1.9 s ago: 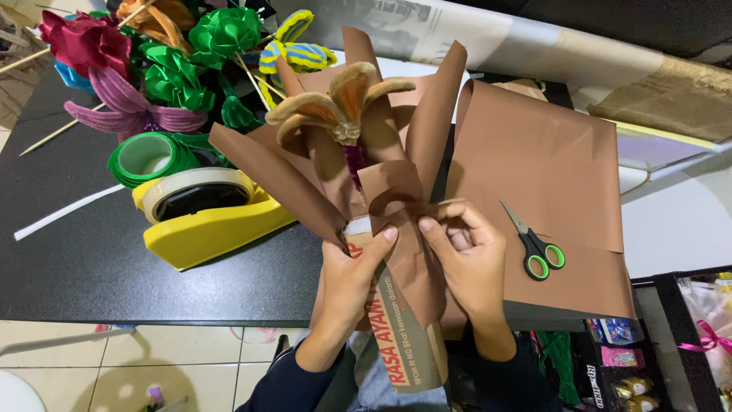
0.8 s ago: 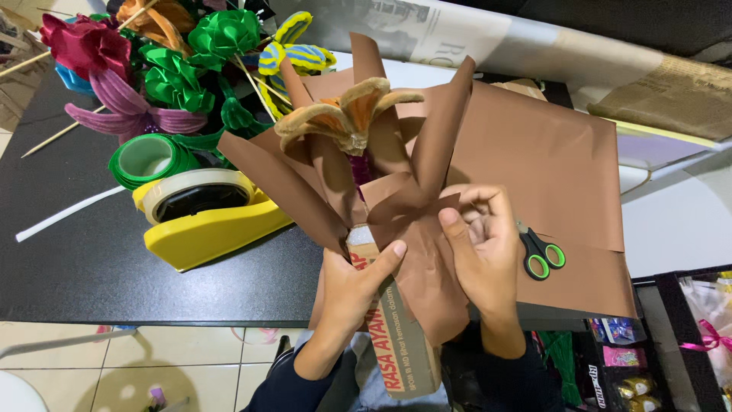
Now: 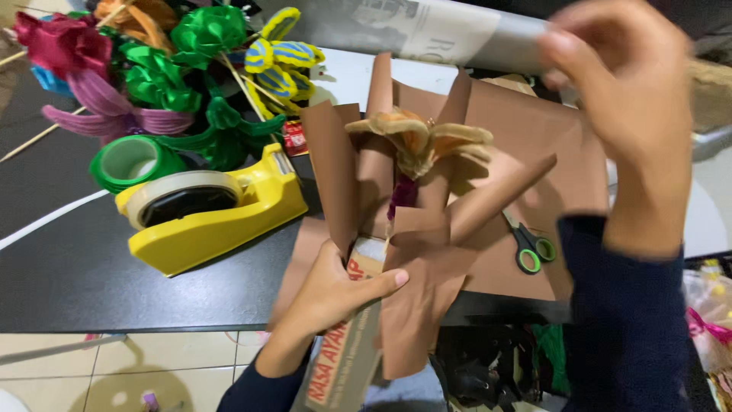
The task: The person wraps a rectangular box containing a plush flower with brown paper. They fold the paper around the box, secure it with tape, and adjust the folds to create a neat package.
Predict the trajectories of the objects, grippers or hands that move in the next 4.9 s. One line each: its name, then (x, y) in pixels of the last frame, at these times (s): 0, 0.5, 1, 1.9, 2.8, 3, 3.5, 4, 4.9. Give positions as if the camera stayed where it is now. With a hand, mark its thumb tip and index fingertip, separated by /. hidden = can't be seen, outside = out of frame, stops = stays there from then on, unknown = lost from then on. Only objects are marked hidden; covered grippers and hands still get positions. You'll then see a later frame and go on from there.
plush flower bouquet on a cardboard box with brown wrapping: (383, 227) (383, 237) (373, 222) (352, 210) (342, 210) (342, 209) (345, 211) (346, 212) (359, 212)
small folded piece of brown paper: (420, 280) (407, 292) (403, 277) (407, 255) (398, 243) (398, 241) (396, 239) (394, 237) (425, 282)
left hand: (404, 272)/(373, 263) (396, 284)/(393, 240) (389, 267)/(369, 249) (389, 254)/(369, 224) (381, 237)/(364, 211) (382, 240)/(363, 209) (384, 244)/(363, 220) (386, 243)/(372, 223) (409, 242)/(391, 215)
right hand: (545, 34)/(559, 32) (451, 127)/(445, 100) (516, 20)/(519, 33) (443, 220)/(427, 223) (411, 228)/(431, 221) (409, 232)/(417, 239) (408, 231)/(423, 219) (400, 256)/(403, 238) (366, 172)/(390, 153)

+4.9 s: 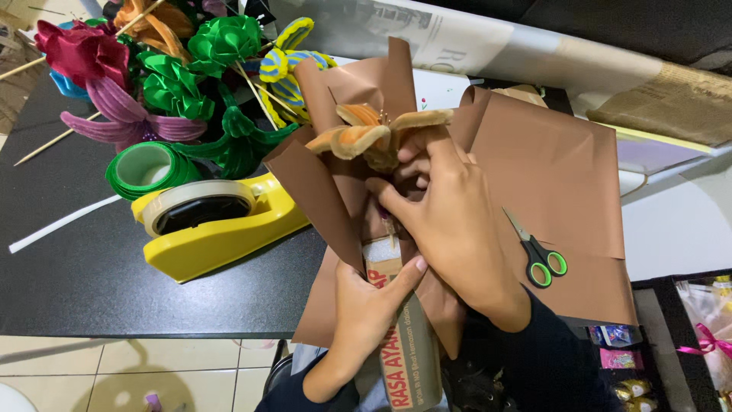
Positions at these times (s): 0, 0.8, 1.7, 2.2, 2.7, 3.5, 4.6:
plush flower bouquet on a cardboard box with brown wrapping: (372, 223) (366, 225) (364, 225) (362, 229) (360, 228) (412, 217) (455, 197)
small folded piece of brown paper: (438, 295) (429, 264) (418, 250) (413, 249) (407, 241) (471, 226) (516, 213)
left hand: (422, 255)/(403, 226) (411, 256)/(390, 254) (410, 253)/(396, 238) (400, 255)/(380, 236) (396, 255)/(381, 258) (369, 243)/(381, 216) (340, 289)/(334, 238)
right hand: (380, 183)/(405, 165) (430, 177)/(444, 182) (431, 245)/(425, 242) (421, 257)/(419, 268) (410, 259)/(410, 255) (457, 236)/(464, 187) (507, 235)/(514, 181)

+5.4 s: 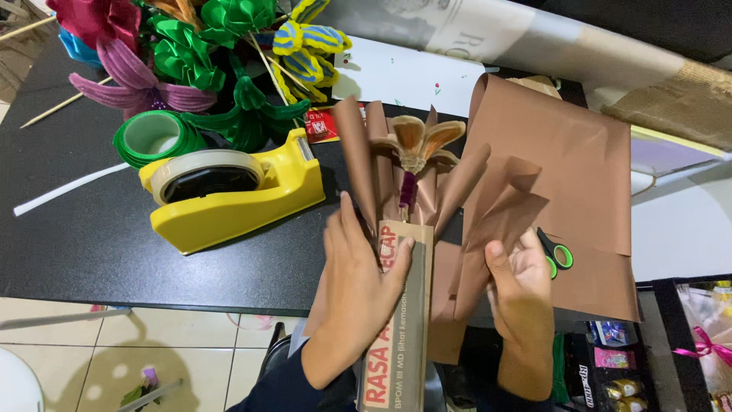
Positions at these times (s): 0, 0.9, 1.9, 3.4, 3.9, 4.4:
plush flower bouquet on a cardboard box with brown wrapping: (405, 229) (409, 206) stops
small folded piece of brown paper: (492, 229) (408, 246) (437, 227) (449, 235) (450, 247) (442, 233)
left hand: (406, 240)/(345, 193) (394, 244)/(401, 243) (435, 246)/(435, 223) (453, 245)/(439, 266) (456, 260)/(459, 259) (447, 237)/(411, 266)
right hand: (492, 243)/(494, 215) (460, 277)/(466, 257) (423, 269)/(426, 241) (472, 257)/(469, 271) (498, 233)/(485, 263) (467, 247)/(467, 249)

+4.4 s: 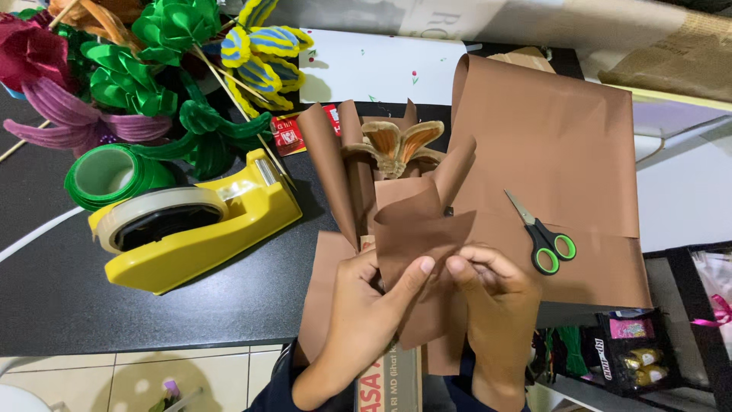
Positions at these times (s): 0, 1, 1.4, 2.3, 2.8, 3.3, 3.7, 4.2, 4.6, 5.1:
small folded piece of brown paper: (423, 250) (424, 245) (423, 244) (431, 246) (425, 248) (429, 250) (431, 253) (440, 249) (446, 255) (447, 257)
left hand: (426, 258)/(390, 294) (430, 272)/(427, 271) (429, 274)/(425, 283) (429, 275)/(436, 265) (434, 274)/(439, 265) (429, 278)/(442, 270) (435, 282)/(445, 268) (426, 275)/(434, 272) (434, 284)/(438, 273) (437, 290)/(436, 301)
right hand: (453, 258)/(454, 260) (454, 261)/(461, 280) (451, 263)/(449, 269) (456, 267)/(452, 277) (451, 269)/(448, 279) (442, 278)/(449, 280) (447, 273)/(448, 284) (455, 272)/(454, 280) (453, 284)/(453, 288) (458, 280)/(458, 298)

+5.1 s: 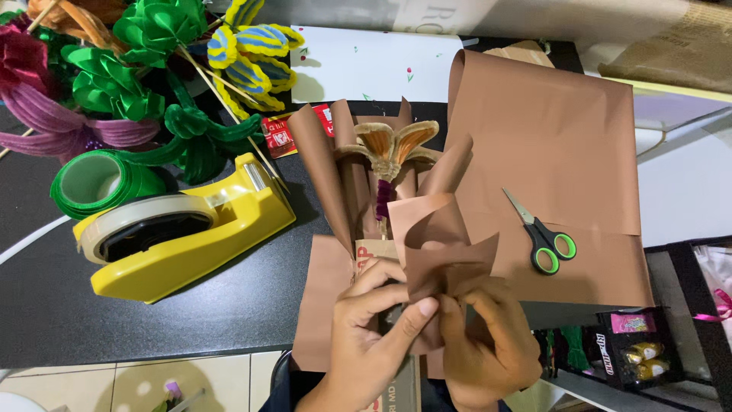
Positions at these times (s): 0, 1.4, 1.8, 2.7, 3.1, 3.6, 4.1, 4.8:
small folded piece of brown paper: (443, 263) (440, 264) (437, 266) (440, 265) (433, 259) (434, 260) (437, 258) (378, 227)
left hand: (432, 299)/(432, 310) (433, 292)/(429, 291) (427, 291)/(427, 297) (447, 304)/(415, 323) (431, 295)/(429, 307) (436, 288)/(438, 293) (438, 292)/(431, 316) (398, 241)/(411, 228)
right hand: (454, 287)/(455, 305) (451, 282)/(451, 293) (447, 288)/(447, 291) (457, 286)/(453, 294) (450, 287)/(444, 292) (444, 282)/(440, 291) (445, 282)/(470, 283) (443, 285)/(431, 280)

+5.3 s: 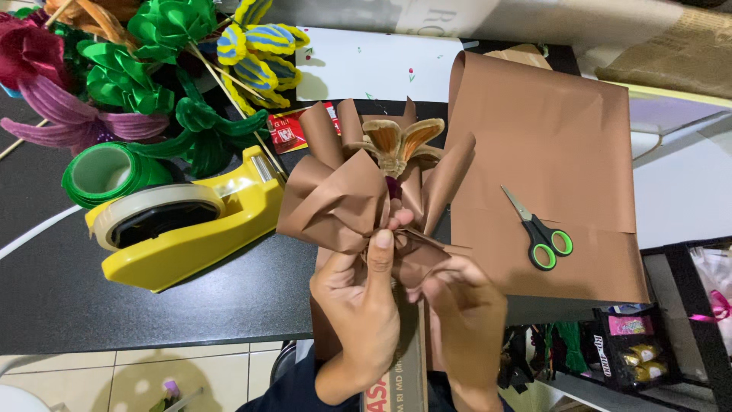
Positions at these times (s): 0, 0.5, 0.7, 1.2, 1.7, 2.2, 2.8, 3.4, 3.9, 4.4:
small folded piece of brown paper: (366, 221) (368, 214) (366, 214) (362, 217) (308, 207) (353, 207) (367, 206) (457, 263) (454, 256) (449, 252)
left hand: (382, 232)/(398, 219) (381, 225)/(395, 212) (376, 221)/(394, 211) (382, 227)/(398, 215) (325, 219)/(328, 194) (367, 217)/(385, 202) (376, 215)/(393, 205) (453, 284)/(464, 309) (443, 276)/(453, 297) (437, 273)/(429, 300)
right hand: (423, 276)/(425, 281) (433, 276)/(414, 260) (432, 279)/(412, 264) (444, 257)/(418, 259) (441, 275)/(439, 287) (407, 274)/(417, 281) (402, 286)/(408, 285) (506, 287)/(481, 259) (508, 259)/(500, 261) (453, 276)/(454, 266)

